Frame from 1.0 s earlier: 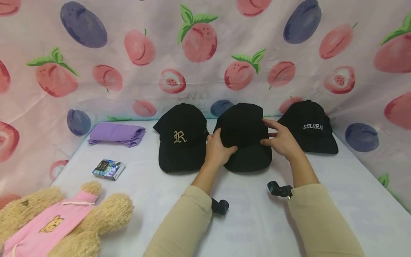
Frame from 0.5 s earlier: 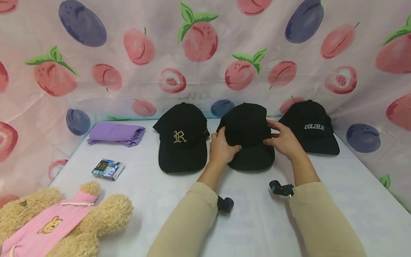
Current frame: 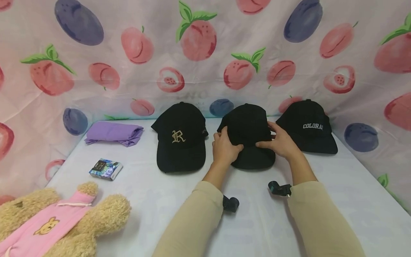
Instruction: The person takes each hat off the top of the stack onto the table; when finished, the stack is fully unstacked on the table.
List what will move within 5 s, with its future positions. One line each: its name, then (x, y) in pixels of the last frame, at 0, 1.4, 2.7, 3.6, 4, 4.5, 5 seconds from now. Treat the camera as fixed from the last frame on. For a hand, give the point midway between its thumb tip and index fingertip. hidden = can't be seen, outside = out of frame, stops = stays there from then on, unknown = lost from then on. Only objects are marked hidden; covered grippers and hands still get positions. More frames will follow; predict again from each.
plain black cap: (249, 135) (252, 131) (262, 126) stops
left hand: (235, 134) (239, 141) (224, 143) (192, 132) (176, 131) (170, 132) (165, 134)

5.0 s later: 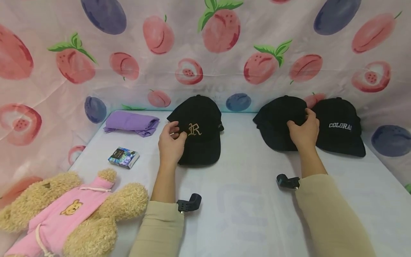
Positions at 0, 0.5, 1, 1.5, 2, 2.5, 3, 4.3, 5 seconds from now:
left hand: (182, 127) (181, 131) (179, 134) (179, 136) (180, 136) (181, 136) (182, 136) (184, 135) (186, 132)
right hand: (299, 114) (283, 116) (266, 119) (245, 121) (231, 125) (219, 130) (216, 134) (217, 132) (220, 128)

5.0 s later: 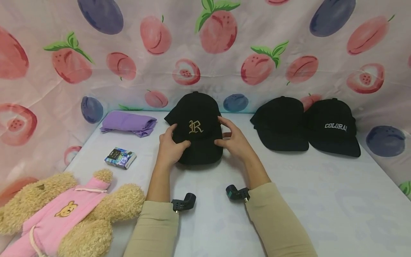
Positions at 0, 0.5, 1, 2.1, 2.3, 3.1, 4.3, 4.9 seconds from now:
black cap with gold R: (196, 127) (202, 124) (208, 123) (220, 121) (223, 121) (233, 119) (237, 119) (238, 118)
left hand: (184, 132) (189, 130) (194, 128) (206, 127) (209, 126) (218, 124) (224, 125) (226, 123)
right hand: (217, 129) (222, 127) (228, 125) (240, 123) (243, 122) (253, 123) (256, 121) (256, 120)

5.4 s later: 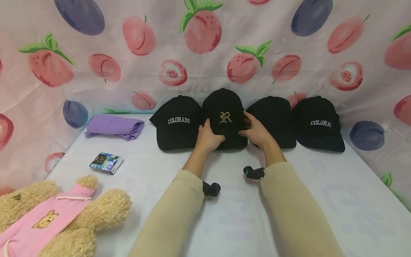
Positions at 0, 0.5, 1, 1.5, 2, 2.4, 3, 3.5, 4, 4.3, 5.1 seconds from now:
left hand: (217, 126) (216, 129) (216, 129) (210, 127) (200, 122) (184, 118) (168, 122) (166, 127) (165, 130) (166, 132) (162, 134)
right hand: (243, 121) (241, 122) (241, 122) (240, 121) (239, 112) (227, 109) (210, 113) (200, 117) (193, 120) stops

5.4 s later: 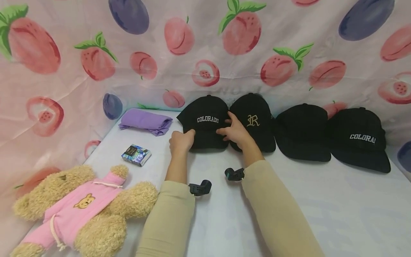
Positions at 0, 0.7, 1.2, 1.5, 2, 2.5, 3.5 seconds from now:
black COLORADO cap: (207, 121) (207, 121) (200, 116) (203, 118) (199, 117) (201, 120) (202, 121)
right hand: (224, 121) (224, 121) (219, 120) (219, 121) (216, 120) (217, 121) (219, 124)

